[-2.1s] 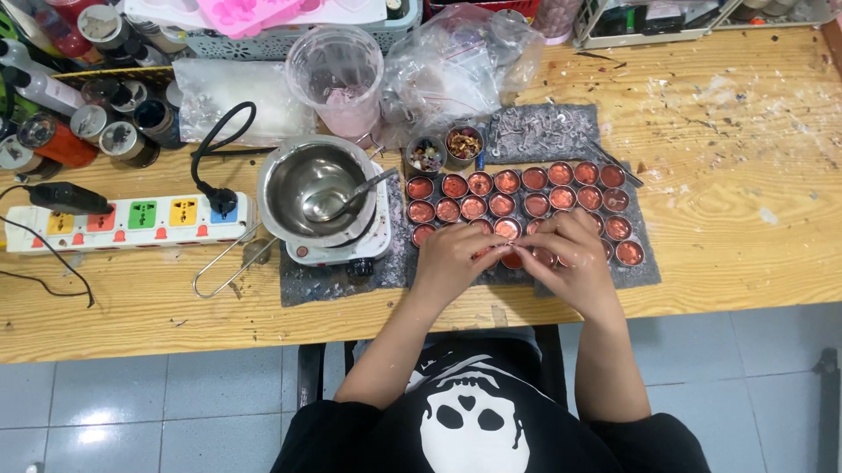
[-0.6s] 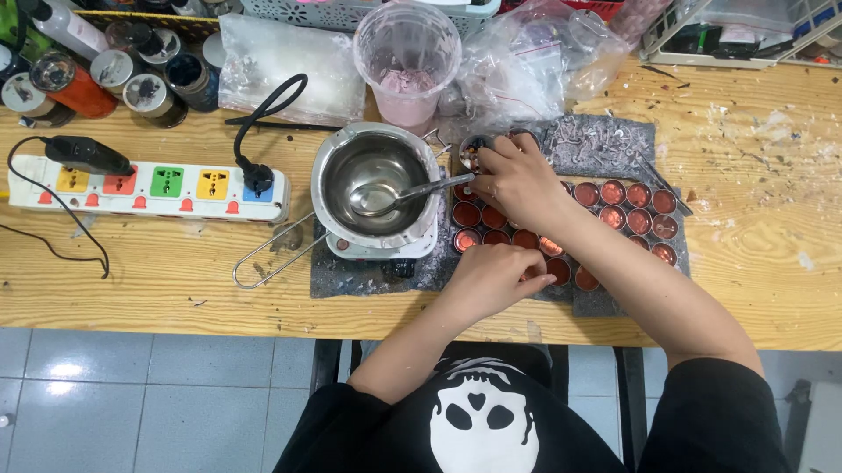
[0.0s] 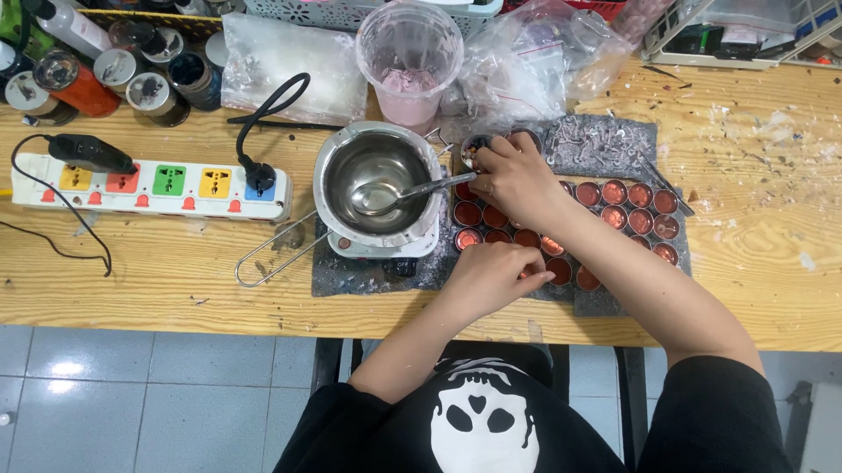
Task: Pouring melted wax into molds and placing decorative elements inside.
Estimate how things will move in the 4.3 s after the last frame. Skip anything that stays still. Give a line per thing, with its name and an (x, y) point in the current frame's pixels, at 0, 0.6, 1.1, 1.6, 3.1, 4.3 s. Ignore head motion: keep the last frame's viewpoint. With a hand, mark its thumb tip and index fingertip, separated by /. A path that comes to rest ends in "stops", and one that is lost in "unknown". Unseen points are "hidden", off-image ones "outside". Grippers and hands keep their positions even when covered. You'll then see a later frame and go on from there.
small candle wick with metal tab: (472, 183) (473, 182) (502, 175) (550, 256) (568, 240) (576, 232)
left hand: (550, 279)/(534, 274) (549, 278)/(533, 275) (551, 266)/(537, 211) (554, 284)/(539, 191) (562, 247)/(560, 230) (568, 240)/(574, 221)
right hand: (480, 197)/(477, 191) (481, 193)/(479, 185) (517, 192)/(514, 176) (562, 271)/(560, 249) (572, 247)/(578, 238) (584, 239)/(592, 231)

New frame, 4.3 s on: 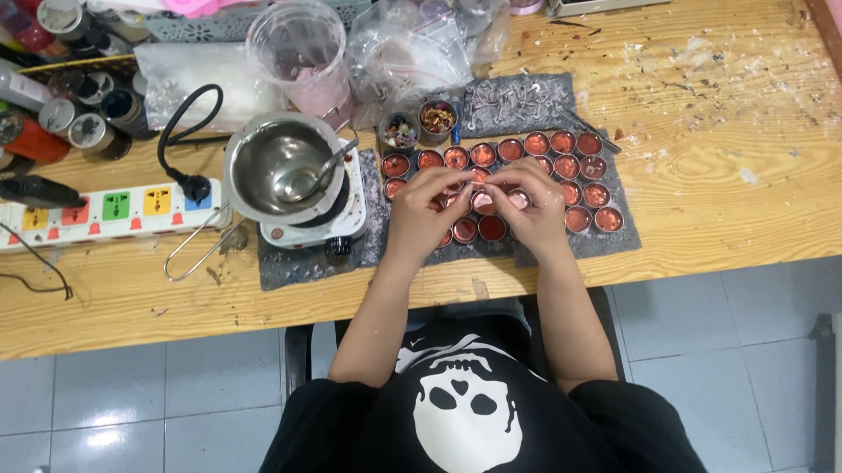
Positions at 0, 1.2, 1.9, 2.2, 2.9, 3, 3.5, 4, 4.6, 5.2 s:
small candle wick with metal tab: (478, 183) (477, 186) (481, 183) (487, 182) (467, 191) (463, 198) (423, 204) (391, 193) stops
left hand: (471, 192)/(472, 172) (476, 196)/(474, 175) (480, 197)/(476, 172) (477, 189)/(469, 158) (428, 213)/(421, 194) (423, 224)/(417, 207) (416, 256)/(403, 224) stops
right hand: (487, 188)/(491, 179) (483, 188)/(486, 180) (490, 184)/(492, 178) (495, 181)/(499, 176) (476, 190)/(478, 182) (473, 193)/(476, 188) (432, 200)/(435, 190) (399, 190)/(401, 182) stops

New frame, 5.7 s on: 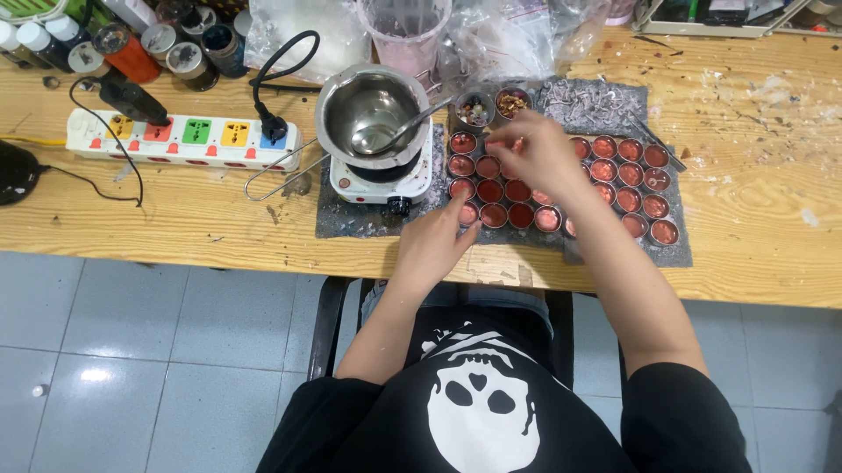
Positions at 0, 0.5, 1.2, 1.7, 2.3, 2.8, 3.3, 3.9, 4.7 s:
small candle wick with metal tab: hidden hidden hidden (565, 81) (578, 111) (551, 163) (525, 183) (525, 197) (523, 198)
left hand: (478, 226)/(464, 190) (543, 165)/(537, 141) (540, 118)/(542, 111) (539, 125)/(541, 115) (571, 143)/(574, 96) (551, 175)/(558, 159) (520, 190)/(519, 176) (514, 200)/(518, 185) (523, 207)/(526, 169)
right hand: (492, 152)/(492, 139) (574, 104)/(572, 87) (578, 100)/(567, 91) (579, 92)/(576, 92) (594, 119)/(595, 110) (562, 173)/(568, 166) (541, 189)/(548, 177) (536, 196)/(541, 179) (534, 194)/(540, 183)

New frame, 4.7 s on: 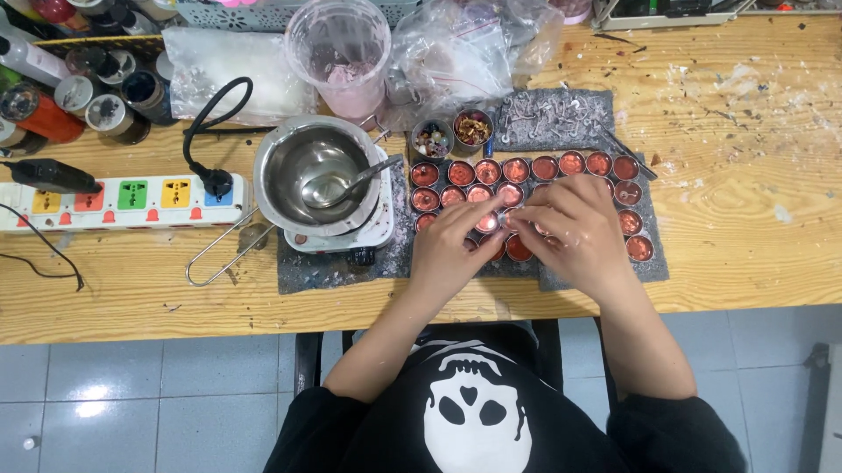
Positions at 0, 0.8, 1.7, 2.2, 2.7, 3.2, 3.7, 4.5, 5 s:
small candle wick with metal tab: hidden hidden hidden hidden hidden (536, 103) (565, 125) (490, 213) (486, 218)
left hand: (505, 235)/(505, 195) (499, 237)/(503, 212) (498, 233)/(501, 209) (497, 216)/(499, 188) (515, 150)/(517, 142) (518, 150)/(513, 144) (557, 144)/(561, 110) (491, 232)/(485, 204) (484, 228)/(485, 202)
right hand: (515, 226)/(521, 216) (516, 227)/(517, 217) (515, 220)/(517, 210) (587, 169)/(593, 162) (551, 133)/(541, 129) (545, 117)/(546, 108) (578, 142)/(574, 130) (494, 222)/(497, 208) (492, 225)/(494, 212)

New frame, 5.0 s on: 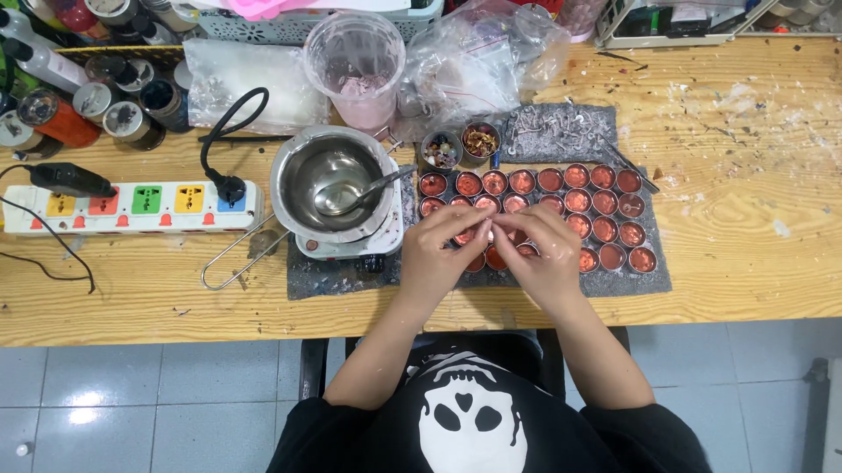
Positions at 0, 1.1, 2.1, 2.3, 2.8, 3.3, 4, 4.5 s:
small candle wick with metal tab: (491, 221) (499, 226) (493, 235) (492, 234) (492, 237) (465, 243) (448, 248) (457, 254)
left hand: (488, 230)/(490, 205) (498, 240)/(496, 226) (490, 254)/(492, 230) (486, 251)/(489, 234) (485, 257)/(488, 239) (445, 266)/(448, 239) (435, 274)/(438, 250) (441, 272)/(442, 245)
right hand: (496, 228)/(498, 215) (511, 233)/(512, 222) (504, 249)/(503, 237) (501, 255)/(500, 239) (500, 254)/(499, 241) (473, 263)/(471, 251) (451, 262)/(450, 253) (504, 226)/(506, 219)

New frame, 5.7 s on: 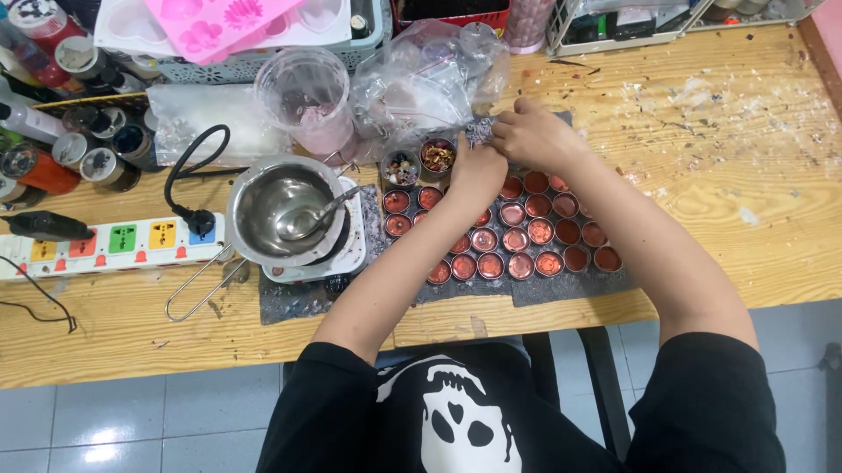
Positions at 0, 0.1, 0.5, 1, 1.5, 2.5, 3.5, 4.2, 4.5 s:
small candle wick with metal tab: hidden hidden (498, 129) (527, 128) (508, 207) (463, 237) (464, 237) (468, 236) (472, 233)
left hand: (492, 167)/(489, 170) (491, 168)/(490, 171) (489, 174)/(488, 176) (498, 170)/(493, 162) (506, 211)/(496, 210) (455, 242)/(456, 233) stops
right hand: (508, 146)/(505, 146) (507, 146)/(508, 144) (503, 135)/(509, 131) (539, 126)/(547, 127) (517, 217)/(522, 202) (469, 251)/(476, 236) (476, 243)/(480, 233) (478, 245)/(489, 237) (481, 240)/(491, 233)

